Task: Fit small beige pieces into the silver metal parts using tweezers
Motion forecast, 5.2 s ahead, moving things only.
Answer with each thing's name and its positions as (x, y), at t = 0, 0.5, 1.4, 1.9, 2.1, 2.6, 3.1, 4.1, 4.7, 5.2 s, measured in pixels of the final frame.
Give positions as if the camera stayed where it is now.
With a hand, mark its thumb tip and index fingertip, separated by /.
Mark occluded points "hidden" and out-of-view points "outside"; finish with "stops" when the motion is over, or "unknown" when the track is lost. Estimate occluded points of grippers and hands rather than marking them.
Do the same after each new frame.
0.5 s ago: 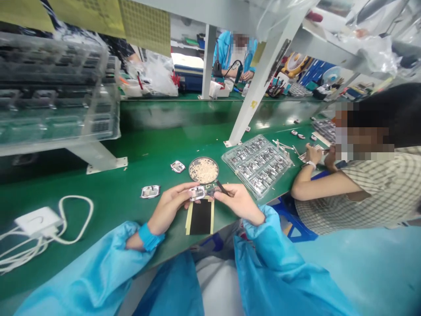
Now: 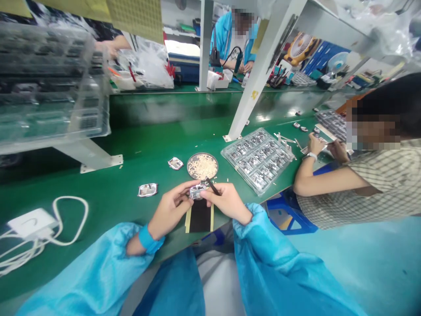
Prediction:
black tweezers: (214, 188) (215, 186) (212, 184) (210, 184) (212, 186) (206, 189) (230, 166) (215, 183) (221, 188) (221, 189)
silver and purple metal casing: (197, 192) (201, 193) (200, 192) (199, 193) (196, 193) (191, 196) (155, 147) (150, 146) stops
silver and purple metal casing: (175, 163) (175, 163) (175, 163) (175, 163) (175, 163) (175, 163) (175, 163) (189, 190) (193, 195) (193, 195)
left hand: (198, 198)/(199, 183) (200, 199)/(201, 184) (201, 197)/(203, 186) (199, 197)/(202, 190) (197, 197)/(202, 191) (196, 196)/(200, 191) (155, 148)/(154, 142) (191, 197)/(193, 183) (197, 193)/(197, 188) (196, 192)/(197, 187)
right hand: (200, 193)/(206, 203) (205, 193)/(210, 203) (195, 195)/(202, 192) (198, 191)/(203, 189) (201, 193)/(202, 190) (200, 195)/(200, 193) (223, 165)/(218, 171) (203, 189)/(204, 187) (210, 192)/(210, 190) (208, 193)/(207, 191)

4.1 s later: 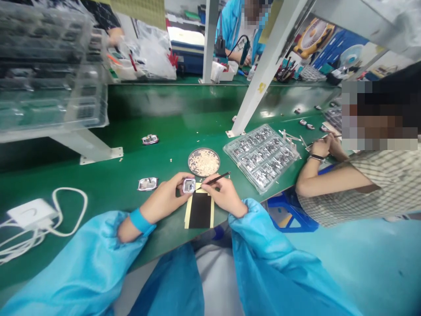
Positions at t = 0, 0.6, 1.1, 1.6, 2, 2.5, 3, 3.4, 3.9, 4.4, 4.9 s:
black tweezers: (216, 179) (223, 185) (222, 186) (220, 186) (222, 187) (221, 190) (224, 190) (251, 148) (241, 142) (238, 144) (207, 182)
silver and purple metal casing: (189, 185) (193, 191) (193, 191) (192, 189) (192, 189) (194, 189) (192, 189) (190, 188) (189, 191) (190, 195) (194, 208)
left hand: (191, 192)/(194, 178) (197, 189)/(197, 183) (197, 188)/(197, 183) (196, 191)/(197, 182) (196, 190)/(196, 182) (196, 190)/(197, 182) (198, 188)/(194, 180) (200, 190)/(194, 174) (198, 189)/(193, 184) (199, 191)/(195, 189) (200, 191)/(200, 198)
right hand: (203, 186)/(204, 183) (210, 188)/(210, 187) (208, 190)/(207, 188) (207, 191)/(207, 189) (210, 192)/(210, 190) (207, 194)/(207, 190) (210, 195)/(210, 195) (244, 149)/(242, 150) (236, 150)/(241, 146) (238, 150)/(239, 146) (201, 190)/(197, 183)

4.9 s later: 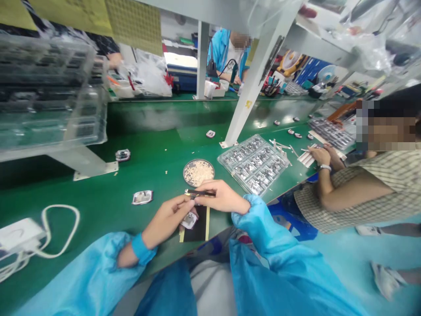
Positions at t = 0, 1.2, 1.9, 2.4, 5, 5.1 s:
black tweezers: (201, 193) (208, 190) (205, 186) (206, 185) (211, 191) (210, 195)
silver and purple metal casing: (189, 219) (189, 195) (188, 193) (189, 193) (196, 201) (193, 200)
left hand: (195, 202)/(196, 209) (193, 204)/(191, 187) stops
right hand: (196, 201)/(192, 194) (194, 201)/(197, 202) (192, 192)/(196, 200) (192, 195)/(197, 187) (199, 205)/(200, 194) (198, 208)/(200, 197)

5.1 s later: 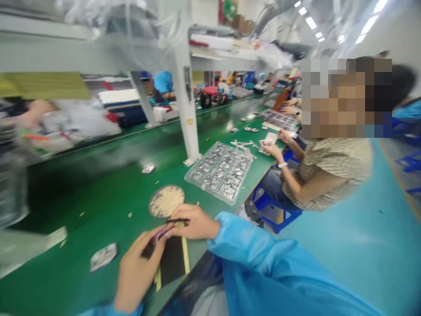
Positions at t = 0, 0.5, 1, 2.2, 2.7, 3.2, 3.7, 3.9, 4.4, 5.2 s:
black tweezers: (178, 221) (171, 227) (170, 230) (181, 197) (183, 197) (191, 198) (188, 210) (175, 206) (177, 211) (176, 218)
silver and purple metal casing: (160, 234) (157, 237) (157, 237) (150, 230) (154, 226) (106, 188) (93, 196) stops
silver and purple metal casing: (148, 169) (148, 169) (148, 169) (148, 169) (148, 169) (148, 169) (127, 186) (120, 218) (132, 248) (140, 240)
left hand: (167, 238)/(168, 230) (163, 238)/(165, 228) (162, 238)/(165, 230) (154, 232)/(156, 223) (156, 230)/(155, 220) (117, 191)/(104, 184) (140, 194)/(131, 190) (140, 227)/(136, 213) (157, 238)/(162, 230) (157, 240)/(164, 229)
right hand: (165, 241)/(168, 228) (167, 237)/(163, 232) (168, 236)/(165, 231) (177, 202)/(177, 200) (182, 200)/(181, 201) (187, 200)/(190, 203) (180, 210)/(185, 213) (170, 214)/(179, 216) (170, 221)/(173, 218) (165, 229)/(165, 227)

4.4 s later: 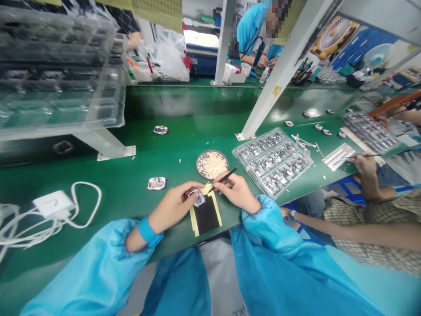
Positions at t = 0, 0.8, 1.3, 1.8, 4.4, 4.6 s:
black tweezers: (222, 179) (223, 185) (225, 186) (222, 186) (218, 153) (220, 154)
silver and purple metal casing: (196, 197) (200, 192) (197, 193) (201, 192) hidden (206, 164)
right hand: (215, 185)/(216, 183) (211, 190)/(211, 188) (213, 190)/(213, 188) (213, 192)/(212, 189) (209, 151)/(209, 146) (210, 156)/(209, 153)

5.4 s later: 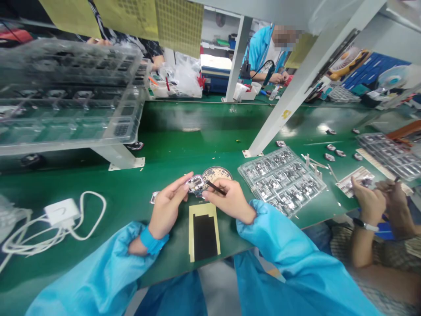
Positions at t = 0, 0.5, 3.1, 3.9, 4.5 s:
silver and purple metal casing: (195, 183) (198, 187) (204, 191) (194, 191) (197, 191)
left hand: (189, 185)/(191, 174) (198, 197)/(197, 178) (206, 196)/(205, 184) (195, 194)/(201, 184) (196, 194)/(201, 184)

